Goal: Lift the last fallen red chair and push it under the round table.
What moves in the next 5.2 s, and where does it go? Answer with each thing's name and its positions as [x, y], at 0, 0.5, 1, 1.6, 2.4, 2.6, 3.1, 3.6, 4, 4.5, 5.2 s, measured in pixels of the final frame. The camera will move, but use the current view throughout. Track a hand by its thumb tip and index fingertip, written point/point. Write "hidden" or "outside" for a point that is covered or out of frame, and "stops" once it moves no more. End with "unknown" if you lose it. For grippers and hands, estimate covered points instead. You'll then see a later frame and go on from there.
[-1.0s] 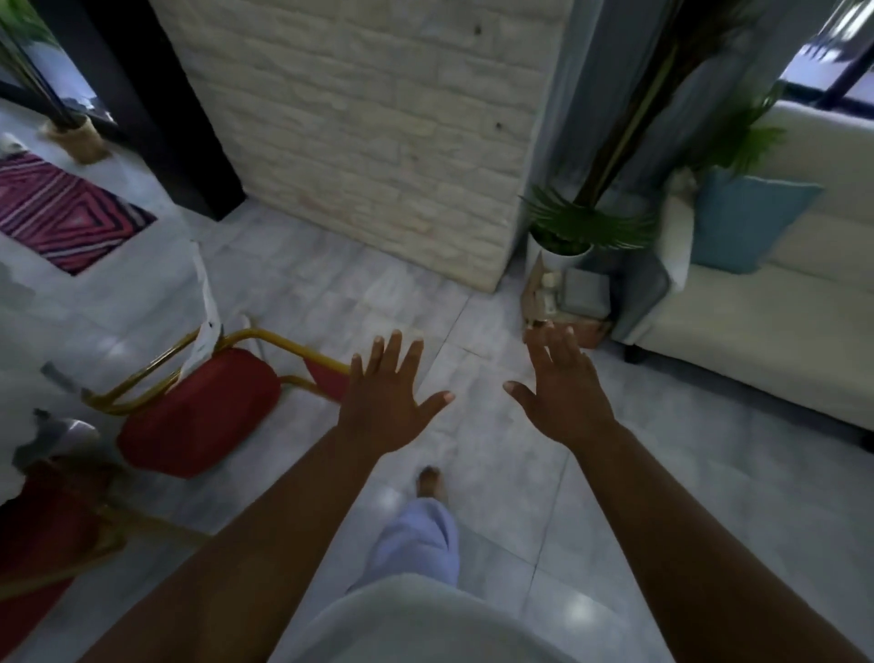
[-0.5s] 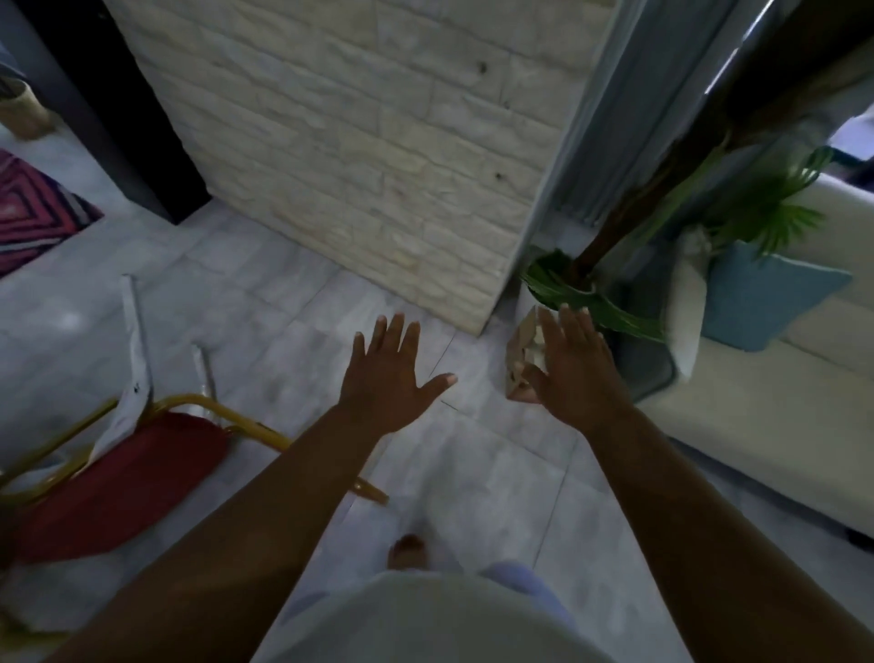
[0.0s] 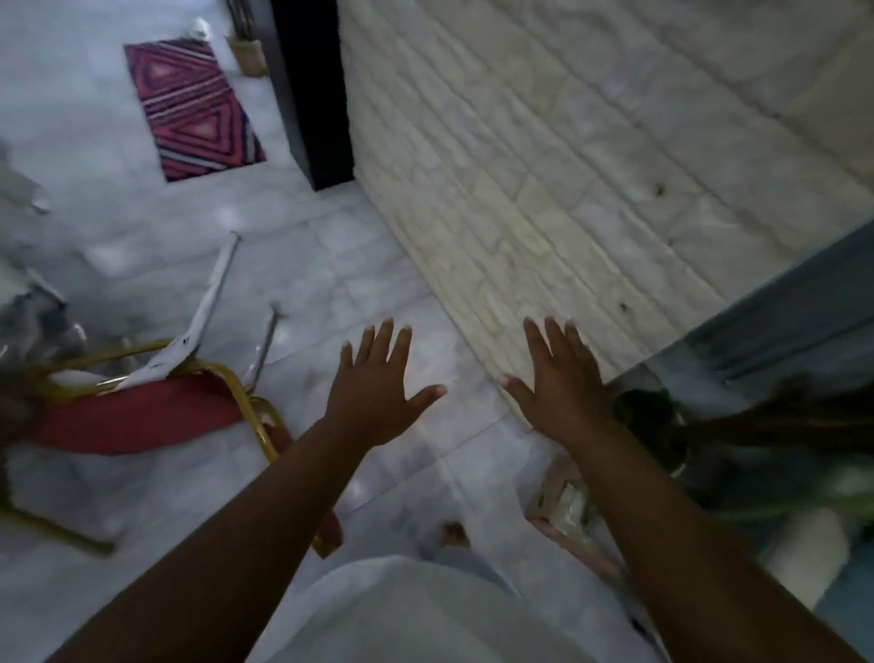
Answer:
red padded chair with gold frame: [178, 413] [178, 413] [178, 413] [178, 413] [199, 407] [202, 408] [197, 402] [160, 350] [135, 283] [137, 244] [138, 171]
left hand: [441, 383]/[403, 322] [303, 285]/[248, 269] [144, 268]/[77, 288] [232, 423]/[212, 486] [314, 518]/[298, 532] [320, 523]/[308, 535] [317, 498]/[303, 508] [279, 452]/[268, 465] [224, 299]/[209, 315] [210, 204]/[181, 206] [209, 98]/[195, 125]
right hand: [503, 370]/[534, 316] [349, 247]/[350, 199] [167, 225]/[130, 185] [176, 397]/[118, 407] [302, 488]/[285, 506] [303, 490]/[290, 509] [303, 479]/[291, 491] [255, 390]/[238, 399] [215, 263]/[188, 265] [198, 163]/[172, 159] [192, 29]/[173, 24]

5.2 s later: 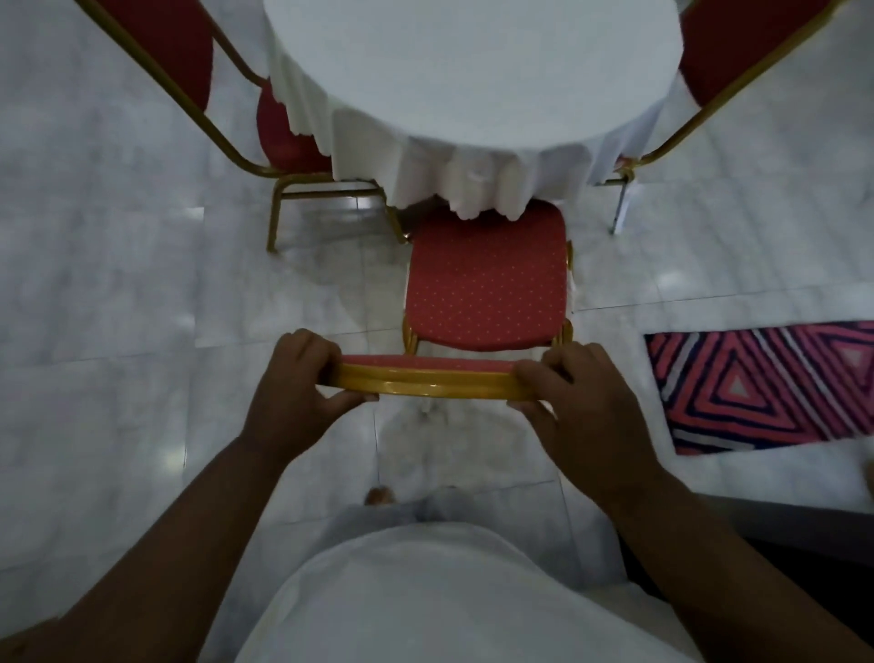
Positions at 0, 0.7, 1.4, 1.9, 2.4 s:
red padded chair with gold frame: [488, 301] [572, 309] [604, 305] [605, 299] [586, 266]
left hand: [378, 395]/[335, 367] [555, 400]/[541, 380] [581, 399]/[562, 366] [605, 427]/[563, 349] [594, 365]/[551, 287]
right hand: [516, 400]/[522, 371] [700, 395]/[696, 369] [714, 389]/[713, 352] [677, 427]/[707, 347] [658, 364]/[689, 281]

